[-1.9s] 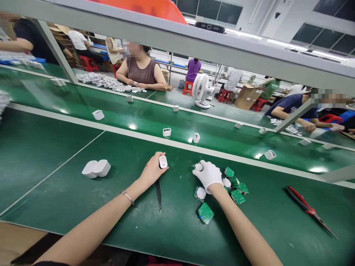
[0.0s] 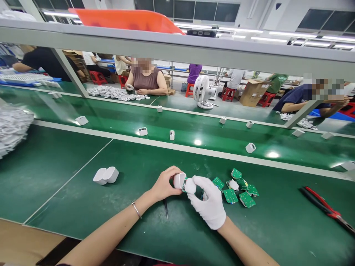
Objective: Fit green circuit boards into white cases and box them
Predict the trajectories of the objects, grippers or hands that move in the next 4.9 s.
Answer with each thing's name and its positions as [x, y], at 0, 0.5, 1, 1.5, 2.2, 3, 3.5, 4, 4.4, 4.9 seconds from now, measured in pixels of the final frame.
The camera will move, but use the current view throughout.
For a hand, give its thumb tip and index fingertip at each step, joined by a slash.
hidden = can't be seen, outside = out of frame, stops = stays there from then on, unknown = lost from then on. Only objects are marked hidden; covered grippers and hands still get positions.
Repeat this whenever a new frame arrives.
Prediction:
white plastic case: [180, 180] [175, 185] [175, 197] [177, 198] [193, 182] [200, 167] [223, 144] [213, 143] stops
green circuit board: [189, 186] [190, 188] [183, 193] hidden hidden hidden hidden hidden hidden hidden
white plastic case: [112, 174] [112, 174] [112, 174] [112, 174] [112, 174] [112, 174] [112, 174] [122, 172] [169, 171] [191, 194]
green circuit board: [236, 174] [236, 174] [236, 174] [236, 174] [236, 174] [236, 174] [236, 174] [216, 171] [200, 188] [201, 193]
left hand: [181, 190]/[185, 176] [172, 195]/[181, 191] [169, 202]/[176, 205] [170, 204]/[184, 204] [190, 191]/[190, 173] [175, 174]/[178, 165] [139, 166]/[136, 156] [125, 168]/[124, 162] [169, 178]/[174, 158] [190, 202]/[202, 179]
right hand: [193, 190]/[194, 180] [193, 191]/[193, 180] [188, 197]/[180, 191] [187, 204]/[176, 194] [192, 181]/[193, 172] [201, 163]/[201, 157] [223, 158]/[224, 148] [216, 174]/[216, 167] [203, 195]/[205, 181] [204, 200]/[205, 187]

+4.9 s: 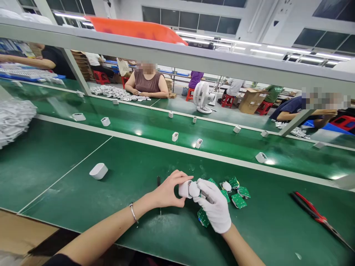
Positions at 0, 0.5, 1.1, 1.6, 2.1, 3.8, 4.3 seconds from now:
white plastic case: [185, 189] [182, 189] [189, 192] [190, 189] [187, 191] [186, 133] [163, 128]
white plastic case: [99, 171] [99, 171] [99, 171] [99, 171] [99, 171] [153, 155] [158, 157]
left hand: [184, 198]/[196, 178] [182, 198]/[194, 183] [183, 197]/[194, 181] [186, 198]/[192, 172] [189, 200]/[195, 182] [154, 159]/[157, 145] [162, 162]/[159, 150]

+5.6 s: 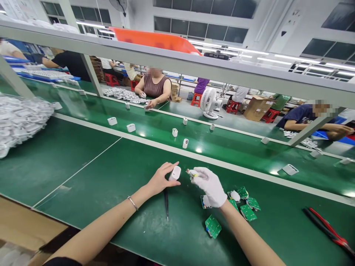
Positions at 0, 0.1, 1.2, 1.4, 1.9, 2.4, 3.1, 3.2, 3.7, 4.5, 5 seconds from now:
white plastic case: [175, 174] [176, 176] [174, 180] [176, 182] [175, 181] [176, 181] [179, 184] [179, 183] [180, 182] [180, 183] [187, 185]
green circuit board: [192, 173] [189, 173] [181, 181] [183, 184] [183, 184] [182, 183] [186, 186] [187, 185] [187, 185] hidden hidden
left hand: [180, 182]/[180, 163] [180, 183]/[181, 165] [179, 185]/[182, 172] [180, 184]/[182, 173] [180, 184]/[182, 173] [181, 185]/[183, 174] [182, 185]/[185, 177] [182, 184]/[185, 176] [182, 185]/[184, 176] [183, 187]/[182, 179] [186, 188]/[186, 179]
right hand: [192, 177]/[192, 170] [195, 171]/[189, 173] [185, 189]/[178, 183] [190, 188]/[183, 190] [190, 187]/[184, 188] [189, 187]/[184, 191] [189, 191]/[184, 176] [190, 190]/[187, 186] [187, 191]/[186, 183] [174, 199]/[179, 176] [187, 181]/[184, 168]

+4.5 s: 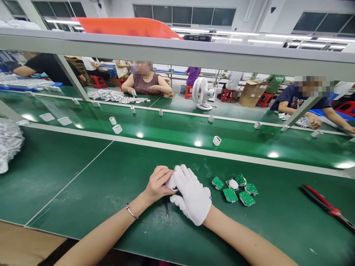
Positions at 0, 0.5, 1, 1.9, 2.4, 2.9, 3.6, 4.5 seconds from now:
white plastic case: [171, 183] [177, 183] [174, 182] [161, 170] [171, 180] [173, 183] stops
green circuit board: hidden hidden hidden [162, 171] [171, 181] [173, 184] stops
black tweezers: [166, 206] [166, 206] [166, 206] [166, 193] [197, 176] [197, 179] [196, 178] [199, 180]
left hand: [178, 184]/[177, 176] [182, 184]/[181, 175] [178, 182]/[176, 175] [167, 173]/[170, 166] [178, 185]/[179, 181] [179, 187]/[180, 185] [181, 189]/[182, 185] [182, 189]/[182, 185]
right hand: [171, 197]/[173, 174] [181, 178]/[178, 165] [175, 176]/[171, 168] [162, 197]/[166, 197] [192, 171]/[194, 173] [190, 173]/[191, 175] [190, 171]/[191, 175] [193, 173]/[193, 177]

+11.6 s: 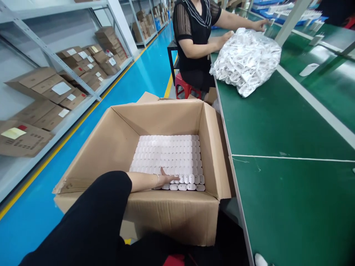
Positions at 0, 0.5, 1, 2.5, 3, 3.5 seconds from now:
bunch of white cases: [192, 185] [192, 185] hidden hidden [206, 127] [275, 95]

